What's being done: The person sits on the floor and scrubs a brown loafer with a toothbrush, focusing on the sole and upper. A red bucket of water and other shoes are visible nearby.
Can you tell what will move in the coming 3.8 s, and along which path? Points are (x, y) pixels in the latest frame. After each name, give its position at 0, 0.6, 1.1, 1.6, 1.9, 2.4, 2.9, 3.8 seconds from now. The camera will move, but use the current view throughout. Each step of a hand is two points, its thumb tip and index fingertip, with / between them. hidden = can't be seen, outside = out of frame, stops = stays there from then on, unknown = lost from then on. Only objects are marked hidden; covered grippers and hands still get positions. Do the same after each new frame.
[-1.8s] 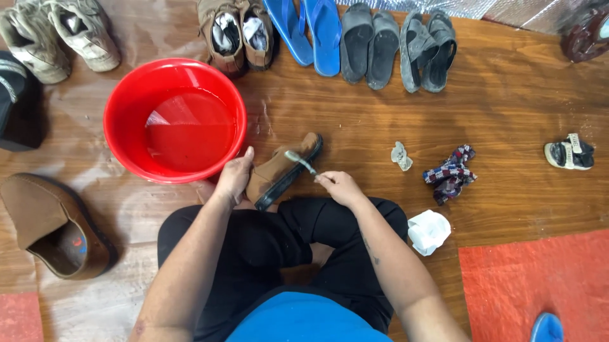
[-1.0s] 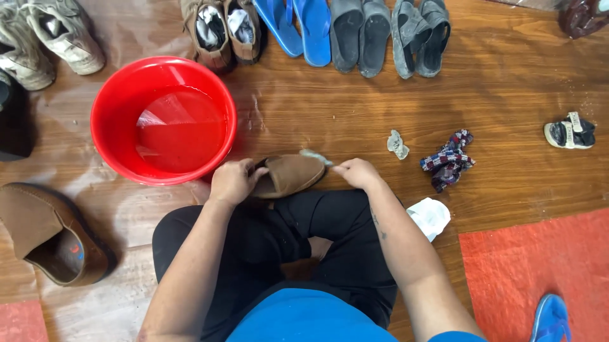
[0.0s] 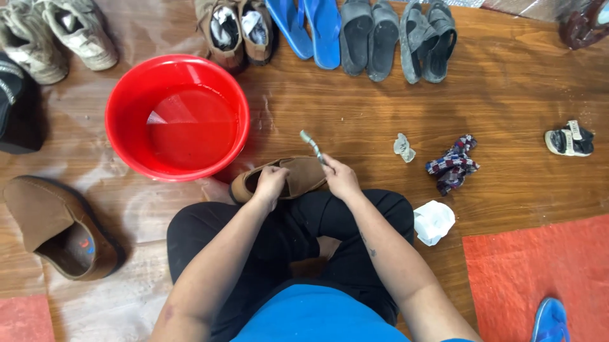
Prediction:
brown loafer: (283, 177) (274, 160) (273, 157) (286, 162) stops
toothbrush: (315, 148) (322, 151) (323, 148) (304, 159) (309, 160) (316, 163) (329, 156) (309, 164)
left hand: (289, 172)/(285, 174) (292, 181)/(274, 161) (278, 173)/(275, 176) (282, 163)/(274, 166) (281, 161)/(274, 165) stops
right hand: (324, 167)/(322, 154) (330, 169)/(329, 154) (336, 166)/(328, 150) (317, 175)/(314, 176) (324, 177)/(324, 181) (330, 179)/(334, 184) (342, 170)/(346, 174) (323, 182)/(326, 187)

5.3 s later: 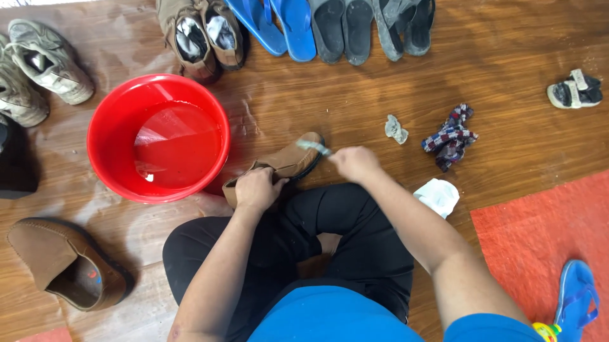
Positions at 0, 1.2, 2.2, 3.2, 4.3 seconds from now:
toothbrush: (320, 148) (322, 149) (325, 142) (307, 163) (309, 155)
left hand: (284, 182)/(271, 180) (279, 176)/(267, 169) (276, 172)/(262, 163) stops
right hand: (333, 158)/(336, 163) (334, 160)/(335, 164) (331, 153)/(331, 157) (320, 167)/(321, 168) (322, 171)/(322, 168)

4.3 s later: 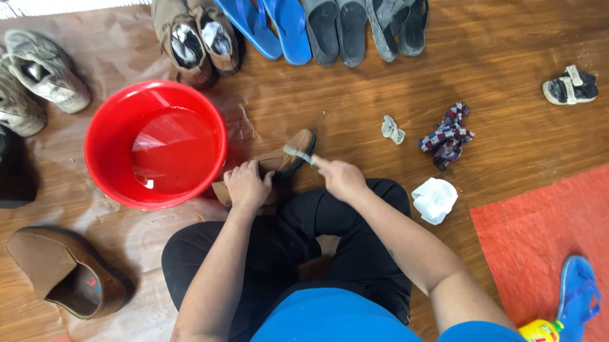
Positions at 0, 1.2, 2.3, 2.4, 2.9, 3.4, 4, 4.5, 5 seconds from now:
brown loafer: (269, 167) (270, 166) (269, 167) (269, 167) (269, 167) (274, 175) (281, 180) (276, 172) (268, 166)
toothbrush: (305, 157) (319, 139) (325, 141) (318, 144) (297, 162) (328, 134) (320, 136) (311, 147) (285, 164)
left hand: (272, 175)/(257, 166) (274, 176)/(261, 171) (273, 175)/(259, 168) (274, 176)/(260, 168) (273, 176)/(260, 171) (294, 178)/(275, 184) (262, 158)/(271, 176) (254, 163)/(273, 164) (254, 162)/(264, 165)
right hand: (320, 172)/(319, 169) (336, 158)/(324, 139) (339, 161)/(328, 142) (331, 165)/(320, 146) (319, 182)/(303, 162) (334, 150)/(337, 137) (323, 152)/(328, 143) (322, 163)/(320, 150) (303, 173)/(296, 161)

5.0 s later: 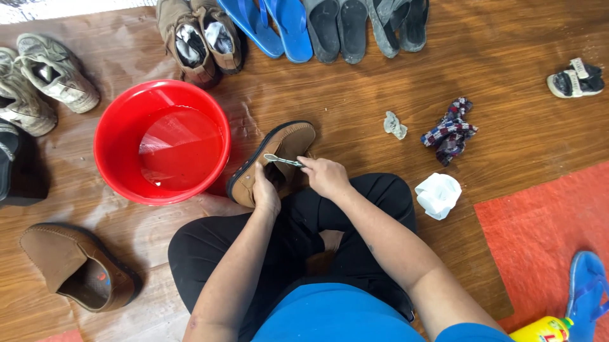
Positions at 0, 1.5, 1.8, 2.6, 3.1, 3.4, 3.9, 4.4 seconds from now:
toothbrush: (287, 161) (303, 142) (293, 144) (312, 137) (298, 144) (312, 137) (299, 142) (316, 134)
left hand: (257, 159)/(267, 163) (262, 155)/(266, 171) (264, 156)/(267, 172) (272, 159)/(272, 172) (265, 158)/(267, 173) (265, 157)/(267, 175) (259, 155)/(264, 171) (265, 160)/(269, 178)
right hand: (305, 169)/(298, 159) (312, 160)/(310, 149) (303, 159)/(300, 150) (322, 149)/(320, 151) (310, 158)/(310, 158) (320, 153)/(317, 139) (309, 160)/(304, 144) (323, 150)/(319, 138)

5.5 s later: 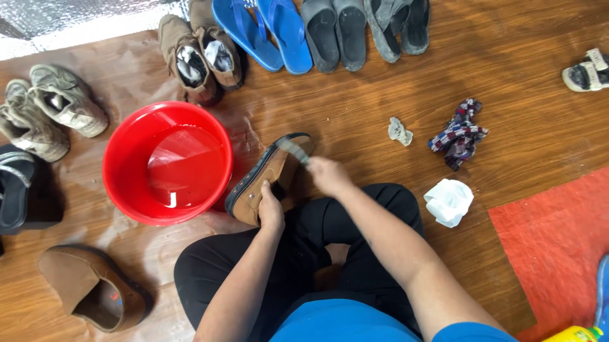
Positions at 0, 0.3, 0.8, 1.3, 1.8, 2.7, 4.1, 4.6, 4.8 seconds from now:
brown loafer: (267, 178) (268, 177) (266, 179) (270, 179) (270, 179) (269, 178) (282, 171) (276, 164) (278, 165)
toothbrush: (299, 154) (312, 146) (312, 148) (300, 157) (298, 166) (300, 164) (328, 140) (294, 176) (293, 166)
left hand: (265, 174)/(271, 188) (267, 175)/(273, 190) (266, 175)/(271, 191) (270, 177)/(277, 193) (274, 177)/(280, 193) (270, 179)/(277, 194) (261, 161)/(274, 166) (262, 160)/(269, 166) (270, 162)/(271, 168)
right hand: (312, 165)/(309, 161) (316, 159)/(314, 162) (317, 163)/(316, 166) (311, 168)/(309, 166) (314, 177)/(310, 179) (313, 176)/(312, 173) (330, 157)/(333, 145) (308, 177)/(303, 168) (307, 174)/(303, 166)

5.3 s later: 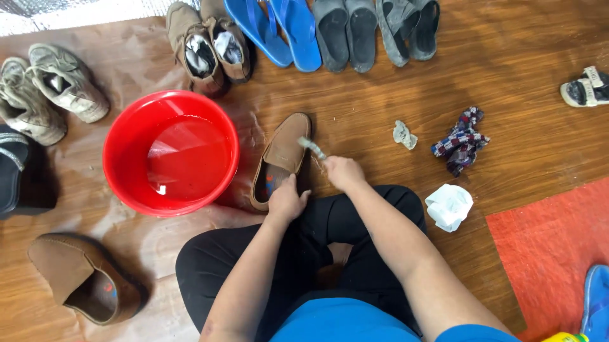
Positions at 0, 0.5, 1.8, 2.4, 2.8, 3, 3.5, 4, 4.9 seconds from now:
brown loafer: (283, 161) (291, 171) (288, 171) (287, 161) (283, 156) (282, 154) (288, 157) (291, 160) (292, 162)
toothbrush: (316, 151) (304, 166) (371, 140) (344, 145) (317, 165) (320, 151) (313, 152) (321, 152) (333, 142)
left hand: (309, 191)/(293, 176) (294, 171)/(288, 176) (281, 155)/(279, 155) (292, 172)/(285, 181) (285, 168)/(281, 177) (286, 165)/(279, 178) (295, 172)/(282, 180) (298, 178)/(290, 177) (297, 176)/(293, 169)
right hand: (326, 163)/(325, 163) (317, 177)/(316, 177) (367, 159)/(377, 137) (356, 156)/(358, 159) (333, 164)/(336, 168) (332, 159)/(334, 165) (327, 162)/(326, 167) (331, 161)/(337, 168) (345, 153)/(351, 161)

